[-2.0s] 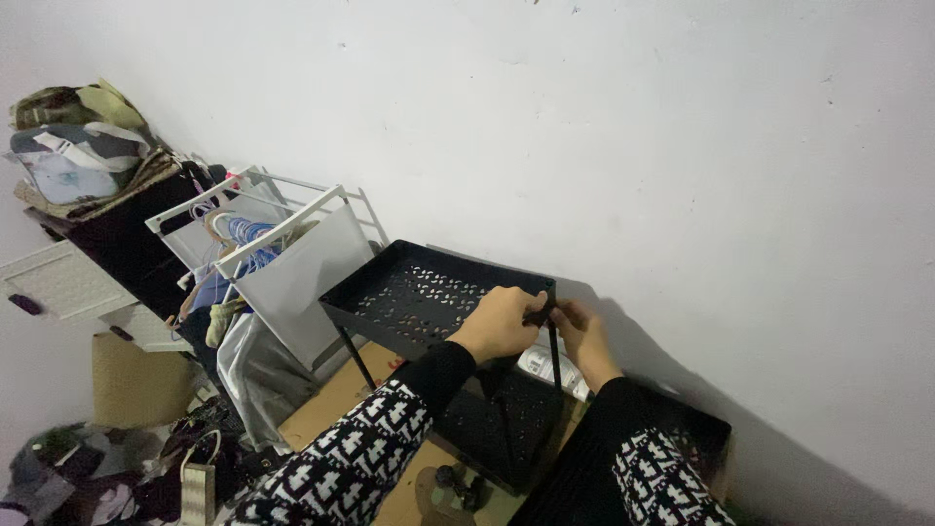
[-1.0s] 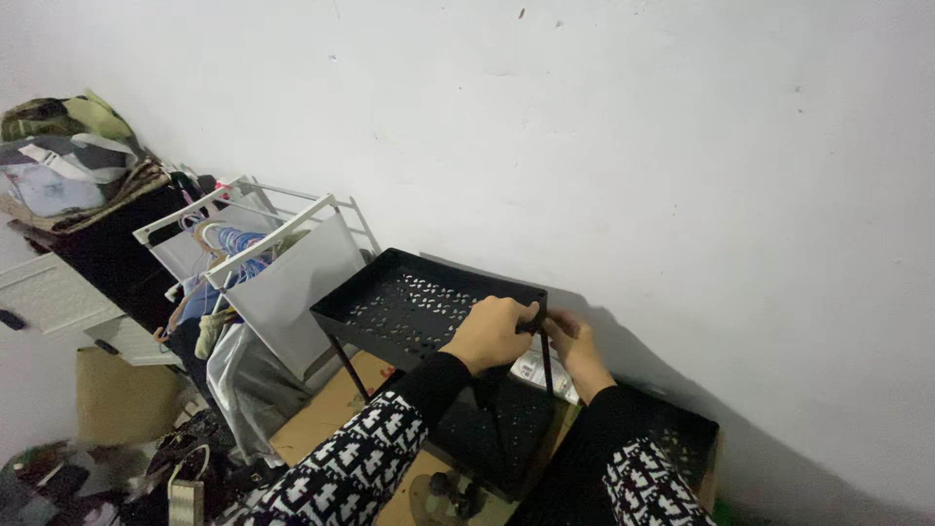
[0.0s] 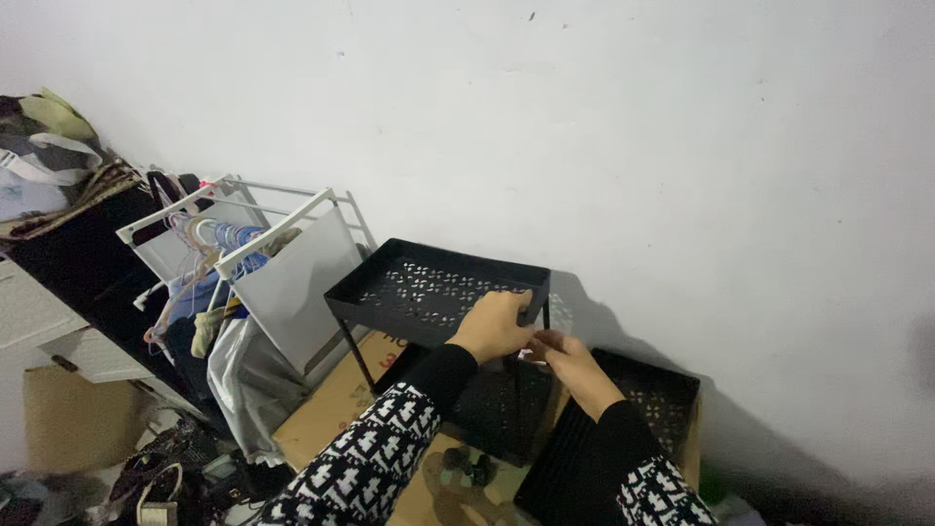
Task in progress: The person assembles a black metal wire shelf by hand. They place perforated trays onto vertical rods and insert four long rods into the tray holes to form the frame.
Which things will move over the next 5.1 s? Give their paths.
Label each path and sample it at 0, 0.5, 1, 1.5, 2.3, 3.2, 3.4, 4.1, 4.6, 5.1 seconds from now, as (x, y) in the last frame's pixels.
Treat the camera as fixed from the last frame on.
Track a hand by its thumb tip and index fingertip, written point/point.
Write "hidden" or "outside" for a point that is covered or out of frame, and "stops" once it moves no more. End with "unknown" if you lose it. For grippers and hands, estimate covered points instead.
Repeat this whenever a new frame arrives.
black perforated tray: (438, 297) (417, 306) (413, 309) (409, 307) (408, 307) (414, 308) (412, 310) (425, 307) (428, 300) (439, 306)
left hand: (530, 328)/(528, 299) (509, 376)/(500, 352) (494, 364)/(494, 351) (494, 357)/(492, 344) (495, 357)/(495, 349) (499, 378)/(500, 366) (499, 381)/(502, 366) (397, 288)/(376, 263) (497, 302)/(489, 277) (529, 324)/(513, 265)
right hand: (531, 340)/(522, 339) (523, 367)/(512, 368) (510, 373)/(500, 372) (508, 372)/(496, 370) (507, 376)/(496, 369) (515, 390)/(508, 383) (516, 390)/(508, 385) (520, 284)/(543, 265) (535, 252)/(546, 271) (537, 276)/(536, 263)

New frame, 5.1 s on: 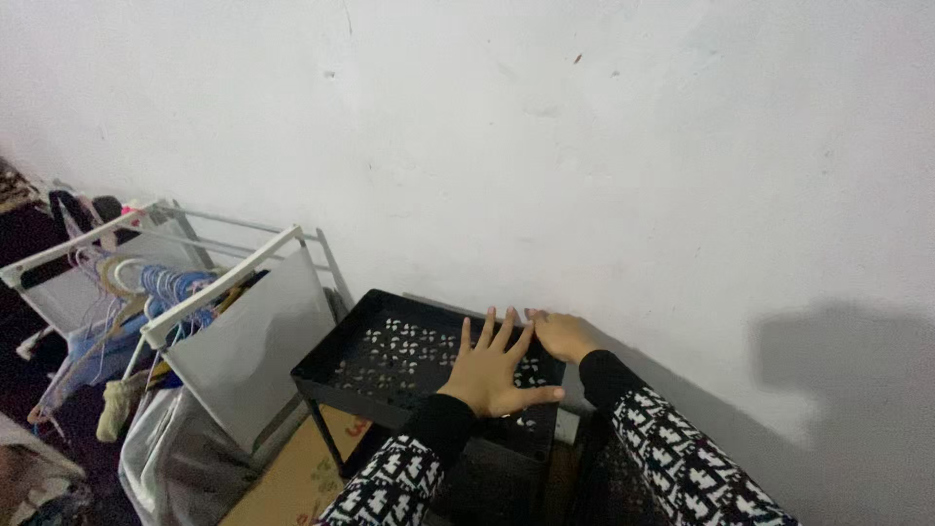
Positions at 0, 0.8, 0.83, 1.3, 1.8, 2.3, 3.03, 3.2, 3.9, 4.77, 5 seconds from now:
black perforated tray: (434, 362) (438, 361) (439, 362) (430, 365) (431, 380) (434, 376) (437, 379) (438, 380) (416, 391) (408, 386) (404, 381)
left hand: (558, 398)/(527, 322) (562, 402)/(532, 327) (562, 401)/(532, 326) (539, 406)/(514, 338) (542, 435)/(522, 378) (562, 448)/(563, 381) (564, 457)/(568, 389) (565, 460)/(569, 392) (440, 417)/(394, 361) (306, 414)/(312, 408) (298, 414)/(306, 403)
right hand: (537, 326)/(533, 310) (547, 333)/(550, 322) (545, 329)/(549, 321) (534, 359)/(539, 335) (542, 494)/(540, 486) (515, 467)/(514, 497) (508, 483)/(516, 502) (504, 477)/(520, 496) (459, 416)/(466, 378) (270, 360)/(283, 344) (256, 361)/(273, 353)

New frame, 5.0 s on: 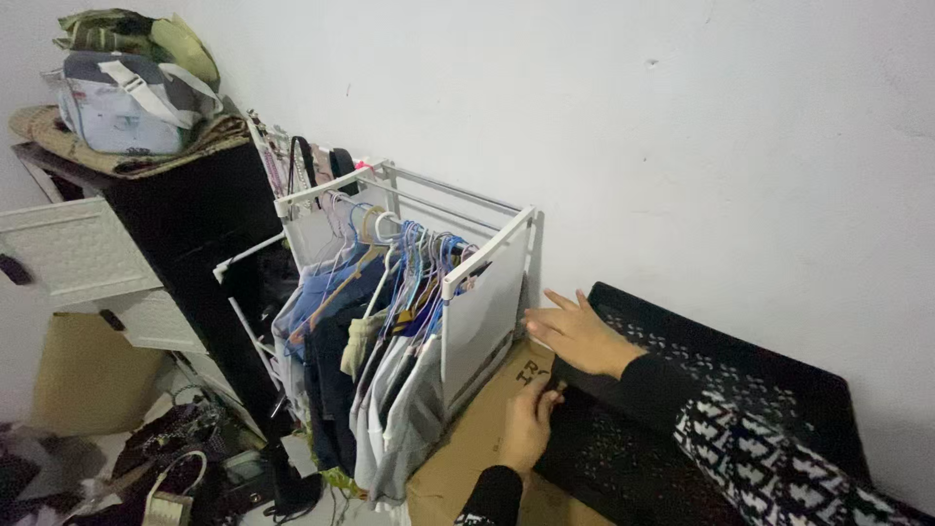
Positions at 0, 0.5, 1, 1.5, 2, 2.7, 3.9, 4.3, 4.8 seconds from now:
black perforated tray: (709, 383) (698, 385) (703, 388) (708, 392) (704, 388) (704, 374) (709, 382) (685, 374) (684, 368)
left hand: (551, 389)/(553, 380) (549, 393)/(553, 379) (550, 392)/(553, 389) (550, 401)/(555, 397) (552, 398)/(551, 383) (545, 338)/(545, 325) (591, 314)/(601, 303) (593, 318)/(602, 311) (579, 309)/(589, 304)
right hand: (532, 328)/(525, 322) (515, 348)/(550, 368) (514, 352)/(545, 370) (513, 343)/(524, 347) (526, 320)/(528, 314) (616, 272)/(616, 274) (609, 285)/(619, 299) (613, 297)/(609, 291) (615, 294)/(614, 288)

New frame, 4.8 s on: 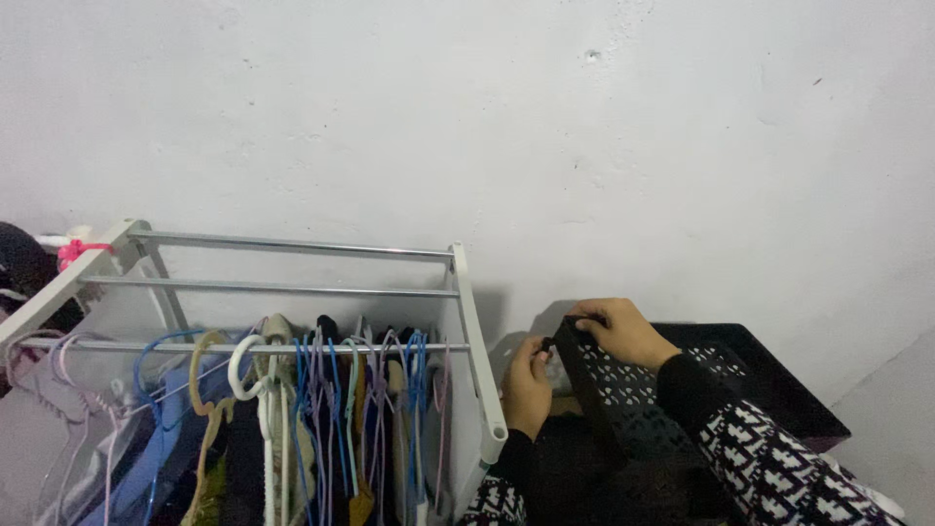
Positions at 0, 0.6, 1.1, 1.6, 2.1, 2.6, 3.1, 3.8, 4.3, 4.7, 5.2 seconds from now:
black perforated tray: (698, 384) (694, 381) (694, 382) (686, 379) (681, 369) (682, 377) (687, 390) (681, 399) (708, 394) (693, 392) (689, 373)
left hand: (541, 353)/(544, 342) (542, 354)/(544, 344) (542, 354)/(545, 343) (535, 362)/(538, 349) (532, 364)/(533, 340) (534, 393)/(535, 383) (584, 488)/(569, 450) (561, 489)/(564, 463) (588, 475)/(535, 420) (766, 402)/(708, 353) (793, 335)/(743, 301)
right hand: (578, 324)/(568, 315) (569, 322)/(560, 312) (568, 327)/(560, 316) (536, 328)/(531, 309) (529, 325)/(526, 300) (545, 374)/(540, 335) (543, 387)/(537, 344) (534, 398)/(517, 356) (582, 370)/(572, 333) (759, 356)/(748, 330) (753, 348)/(732, 331)

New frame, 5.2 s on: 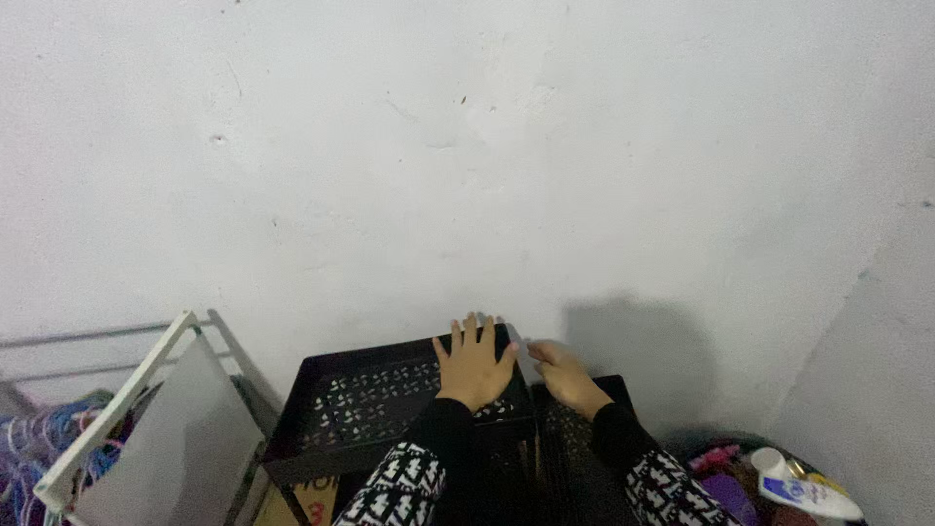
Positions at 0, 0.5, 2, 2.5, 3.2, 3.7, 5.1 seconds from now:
black perforated tray: (402, 400) (401, 401) (398, 427) (397, 430) (416, 408) (423, 407) (395, 399)
left hand: (515, 347)/(488, 318) (529, 367)/(502, 327) (524, 326)/(514, 328) (528, 322)/(512, 338) (369, 373)/(333, 346) (366, 385)/(323, 357) (528, 366)/(501, 358)
right hand: (535, 359)/(531, 342) (512, 371)/(501, 355) (526, 357)/(503, 361) (522, 365)/(506, 370) (474, 351)/(497, 313) (475, 360)/(494, 320) (553, 372)/(553, 352)

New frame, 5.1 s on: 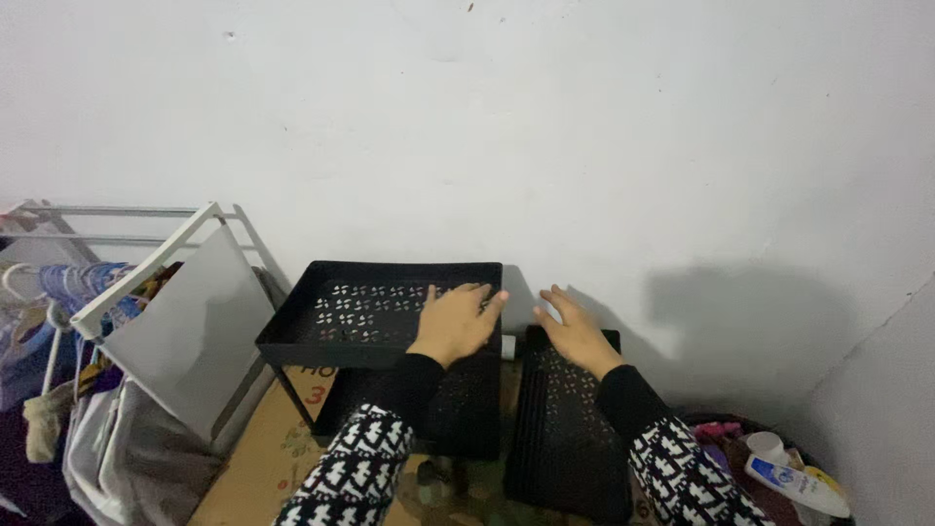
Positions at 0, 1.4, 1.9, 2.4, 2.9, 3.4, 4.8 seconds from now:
black perforated tray: (384, 311) (405, 313) stops
long black rod: hidden hidden hidden hidden hidden (550, 416) (585, 354)
left hand: (503, 296)/(485, 288) (519, 467)/(510, 425) (532, 465)/(523, 449) (533, 461)/(523, 443) (538, 476)/(524, 443) (559, 442)/(546, 424) (556, 401)/(548, 388)
right hand: (537, 309)/(544, 292) (533, 414)/(536, 405) (535, 416)/(545, 405) (542, 428)/(551, 415) (541, 437)/(557, 445) (553, 409)/(555, 411) (611, 323)/(601, 320)

